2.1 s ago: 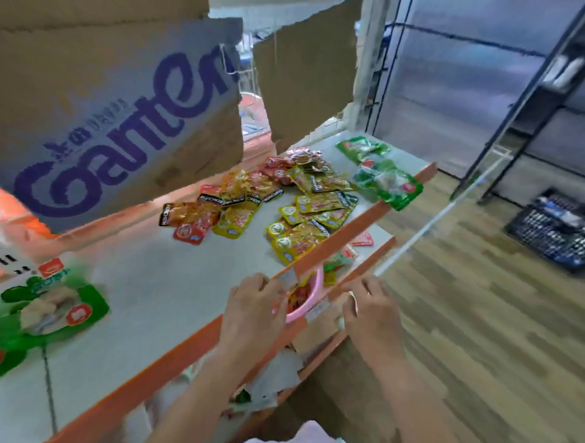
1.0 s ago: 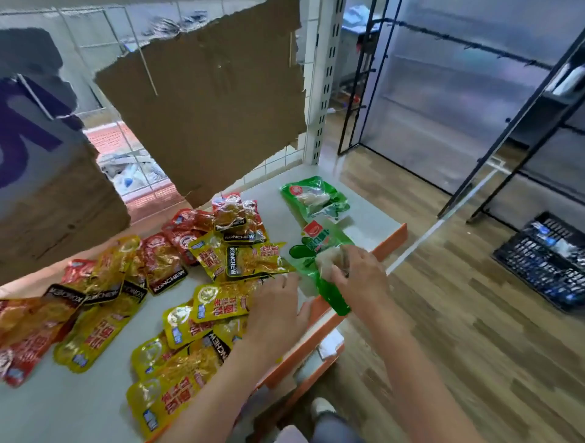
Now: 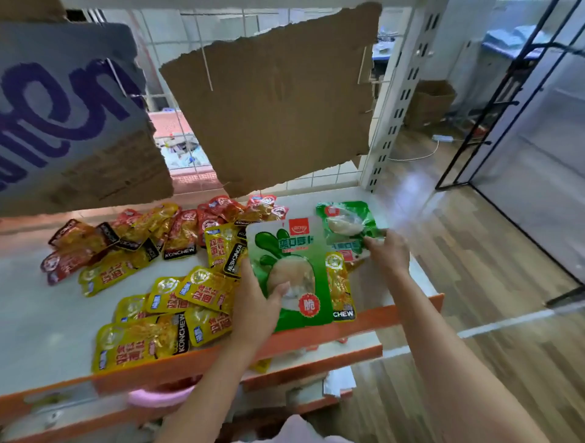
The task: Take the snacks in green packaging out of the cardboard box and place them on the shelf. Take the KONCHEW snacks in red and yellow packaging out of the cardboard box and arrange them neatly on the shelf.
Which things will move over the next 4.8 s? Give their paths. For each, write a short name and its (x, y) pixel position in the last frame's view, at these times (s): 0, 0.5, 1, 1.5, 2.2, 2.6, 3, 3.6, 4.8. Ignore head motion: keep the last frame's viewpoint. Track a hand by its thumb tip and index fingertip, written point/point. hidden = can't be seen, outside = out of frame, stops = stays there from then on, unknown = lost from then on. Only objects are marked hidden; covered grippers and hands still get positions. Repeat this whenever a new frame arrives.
green snack pouch: (290, 274) (204, 323) outside outside outside outside outside outside outside
green snack pouch: (349, 230) (287, 231) (113, 330) outside outside outside outside outside outside
left hand: (290, 282)/(258, 247) (211, 325)/(158, 302) outside outside outside outside outside outside (50, 367)/(70, 338)
right hand: (364, 235)/(378, 234) (318, 248)/(324, 249) (148, 339)/(145, 340) outside outside outside outside outside (98, 372)/(111, 356)

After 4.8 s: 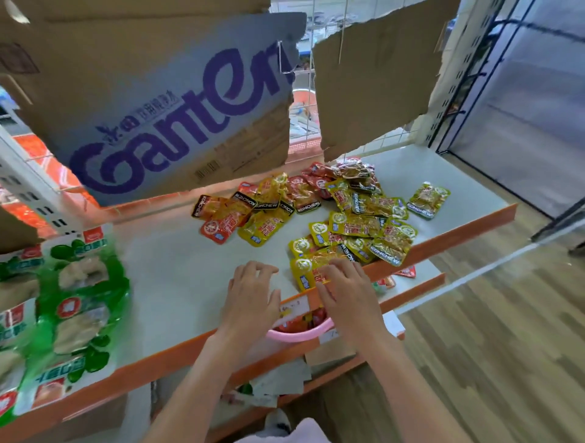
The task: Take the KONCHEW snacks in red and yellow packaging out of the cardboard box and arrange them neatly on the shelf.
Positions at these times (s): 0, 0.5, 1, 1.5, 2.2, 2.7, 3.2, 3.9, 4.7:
red KONCHEW snack packet: (227, 219) (227, 219) (239, 225) (222, 260) (217, 269) (206, 287) (217, 288) (149, 245) (137, 244)
yellow KONCHEW snack packet: (265, 224) (265, 224) (269, 225) (271, 227) (261, 256) (247, 249) (253, 268) (182, 240) (168, 221)
left hand: (275, 287)/(276, 268) (238, 235)/(227, 214) (237, 234)/(220, 222) (236, 265)/(216, 262) (228, 282)/(208, 276) (191, 271)/(192, 265) (212, 278)/(185, 260) (161, 261)/(149, 236) (195, 231)/(193, 226)
right hand: (319, 281)/(320, 272) (266, 229)/(285, 222) (258, 228)/(290, 203) (269, 246)/(271, 228) (256, 268)/(260, 255) (256, 249)/(262, 235) (245, 258)/(245, 235) (189, 250)/(176, 234) (226, 205)/(225, 197)

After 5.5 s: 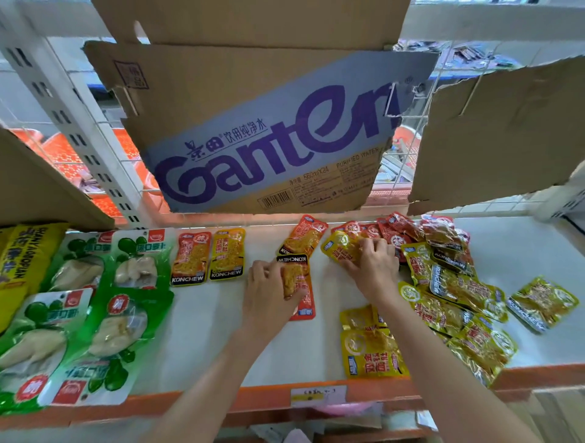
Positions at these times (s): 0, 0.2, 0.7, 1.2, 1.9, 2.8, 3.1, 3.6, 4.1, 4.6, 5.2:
red KONCHEW snack packet: (296, 285) (297, 285) (274, 308) (270, 305) (268, 325) (190, 317) (188, 317) (179, 332) stops
yellow KONCHEW snack packet: (344, 247) (348, 254) (332, 313) (339, 307) (322, 314) (218, 335) (217, 332) (220, 327) stops
red KONCHEW snack packet: (304, 236) (304, 236) (304, 236) (304, 236) (304, 236) (304, 236) (304, 236) (304, 236) (308, 242) (287, 310) (279, 309)
red KONCHEW snack packet: (351, 251) (351, 251) (351, 251) (351, 251) (351, 251) (351, 251) (351, 251) (351, 251) (349, 244) (334, 309) (338, 311)
left hand: (305, 287)/(283, 263) (308, 299)/(275, 269) (283, 327)/(273, 315) (275, 322)/(268, 311) (276, 324)/(263, 300) (203, 338)/(187, 308) (199, 334)/(181, 306) (271, 287)/(269, 274) (301, 275)/(301, 265) (291, 327)/(276, 305) (279, 322)/(266, 296)
right hand: (344, 258)/(363, 246) (342, 262)/(367, 250) (315, 311)/(318, 300) (329, 312)/(326, 297) (312, 325)/(316, 301) (213, 342)/(225, 296) (210, 340)/(223, 292) (308, 281)/(313, 263) (352, 254)/(363, 240) (326, 308)/(334, 313) (330, 310)/(334, 295)

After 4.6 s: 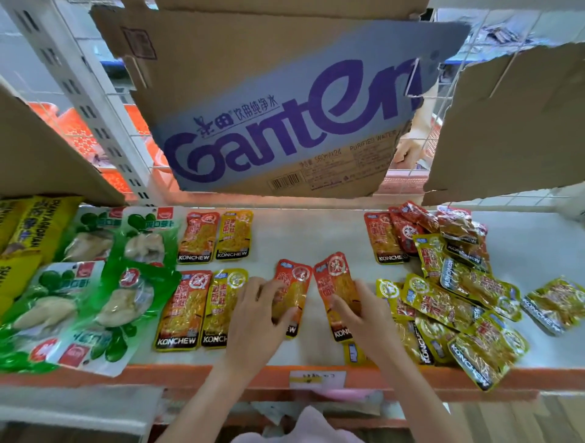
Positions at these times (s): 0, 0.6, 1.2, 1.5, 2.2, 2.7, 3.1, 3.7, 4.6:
red KONCHEW snack packet: (291, 294) (283, 291) (267, 286) (267, 287) (273, 243) (270, 229) (268, 238) stops
red KONCHEW snack packet: (337, 295) (343, 293) (341, 293) (339, 292) (306, 241) (303, 236) stops
yellow KONCHEW snack packet: (388, 347) (388, 347) (388, 347) (388, 347) (388, 347) (388, 347) (388, 347) (367, 333) (307, 307)
yellow KONCHEW snack packet: (393, 297) (393, 297) (393, 297) (393, 297) (393, 297) (392, 298) (391, 299) (396, 296) (355, 305)
left hand: (294, 311)/(280, 289) (282, 305)/(271, 279) (268, 294)/(261, 282) (270, 300)/(254, 271) (282, 248)/(269, 224) (286, 251)/(282, 231) (376, 332)/(350, 301) (344, 314)/(346, 295) (299, 292)/(293, 279)
right hand: (329, 294)/(338, 300) (333, 297)/(338, 283) (331, 301)/(336, 283) (334, 305)/(335, 285) (310, 243)/(323, 238) (319, 238)/(330, 227) (397, 296)/(393, 294) (399, 301)/(398, 275) (351, 296)/(359, 282)

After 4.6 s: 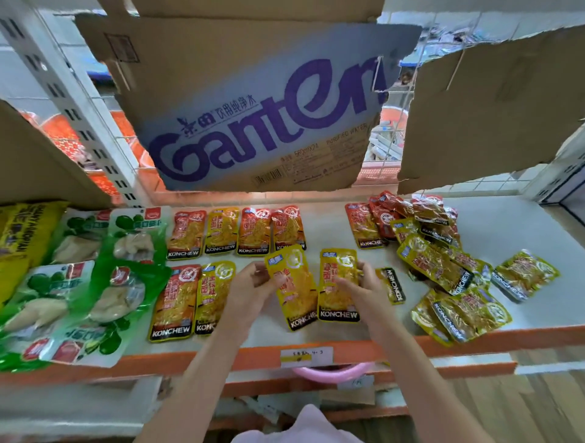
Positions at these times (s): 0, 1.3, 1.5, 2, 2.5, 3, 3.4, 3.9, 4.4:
yellow KONCHEW snack packet: (292, 287) (258, 294) (255, 299) (251, 296) (246, 298) stops
yellow KONCHEW snack packet: (338, 285) (289, 288) (289, 290) (280, 297) (297, 292) stops
red KONCHEW snack packet: (364, 225) (364, 225) (364, 225) (364, 225) (364, 225) (365, 227) (346, 243) (343, 243) (353, 259)
red KONCHEW snack packet: (385, 218) (385, 218) (385, 218) (385, 218) (385, 218) (388, 216) (386, 221) (366, 234) (396, 257)
left hand: (286, 277)/(279, 266) (268, 287)/(251, 255) (265, 291)/(250, 260) (258, 286)/(245, 265) (342, 254)/(336, 239) (380, 245)/(369, 227) (361, 247)/(347, 249) (358, 253)/(317, 233) (357, 269)/(347, 261)
right hand: (334, 278)/(341, 265) (282, 288)/(293, 259) (280, 289)/(296, 261) (273, 288)/(295, 273) (389, 243)/(383, 223) (397, 230)/(388, 212) (397, 225)/(403, 220) (370, 246)/(383, 223) (385, 275)/(385, 253)

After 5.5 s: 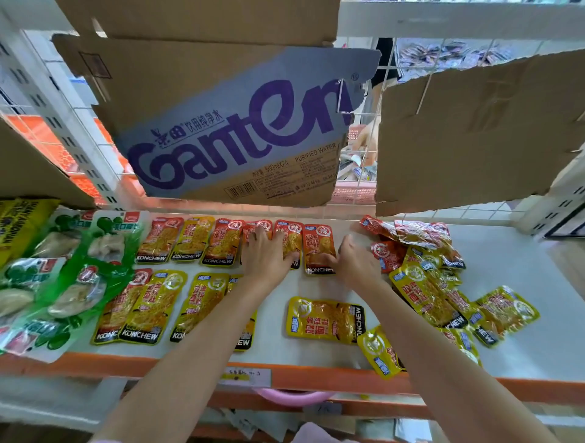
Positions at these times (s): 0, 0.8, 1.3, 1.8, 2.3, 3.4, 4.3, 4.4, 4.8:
yellow KONCHEW snack packet: (324, 321) (323, 304) (305, 313) (305, 308) (279, 310) (283, 303) stops
yellow KONCHEW snack packet: (380, 352) (378, 338) (371, 310) (369, 282) (320, 308) (337, 313) stops
red KONCHEW snack packet: (388, 255) (388, 255) (388, 255) (388, 255) (388, 255) (390, 251) (367, 280) (363, 297) (361, 313)
yellow KONCHEW snack packet: (426, 296) (426, 296) (426, 296) (426, 296) (426, 296) (407, 283) (390, 285) (385, 291) (391, 295)
left hand: (297, 249)/(281, 231) (320, 302)/(305, 299) (311, 284)/(307, 282) (308, 297)/(295, 277) (284, 297)/(266, 268) (390, 259)/(376, 236) (370, 247)/(371, 250) (379, 273)/(367, 266) (372, 299)/(353, 272)
right hand: (321, 252)/(343, 248) (374, 317)/(374, 304) (361, 302)/(366, 285) (369, 245)/(370, 251) (313, 294)/(328, 265) (408, 291)/(443, 274) (403, 290)/(410, 282) (395, 295)/(402, 287) (401, 299)/(409, 287)

